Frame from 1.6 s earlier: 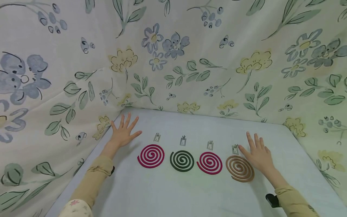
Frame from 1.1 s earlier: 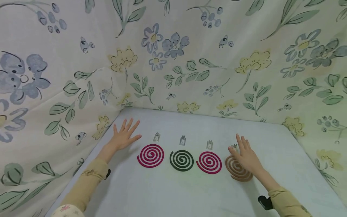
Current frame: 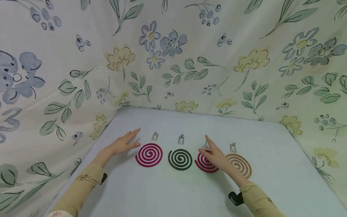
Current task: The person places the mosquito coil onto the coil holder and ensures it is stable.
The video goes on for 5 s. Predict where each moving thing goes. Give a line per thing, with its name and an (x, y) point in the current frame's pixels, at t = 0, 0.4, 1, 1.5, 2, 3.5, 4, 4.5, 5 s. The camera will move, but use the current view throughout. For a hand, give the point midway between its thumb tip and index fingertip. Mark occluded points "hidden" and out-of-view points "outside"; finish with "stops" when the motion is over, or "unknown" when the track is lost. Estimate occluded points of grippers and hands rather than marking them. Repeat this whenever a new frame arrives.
left hand: (138, 137) (139, 141) (140, 147) (140, 149) stops
right hand: (203, 143) (192, 147) (175, 150) (164, 153) (159, 157) (157, 158) (158, 158) (157, 156) (157, 155)

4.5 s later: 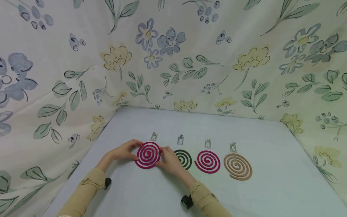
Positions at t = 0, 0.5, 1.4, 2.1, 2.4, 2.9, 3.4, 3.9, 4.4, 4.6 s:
magenta spiral mosquito coil: (148, 155) (148, 155) (153, 149) (155, 140) (155, 135) (155, 133) stops
left hand: (140, 152) (140, 152) (143, 145) (142, 136) (142, 132) stops
right hand: (156, 157) (156, 156) (164, 150) (168, 142) (167, 139) (166, 136) stops

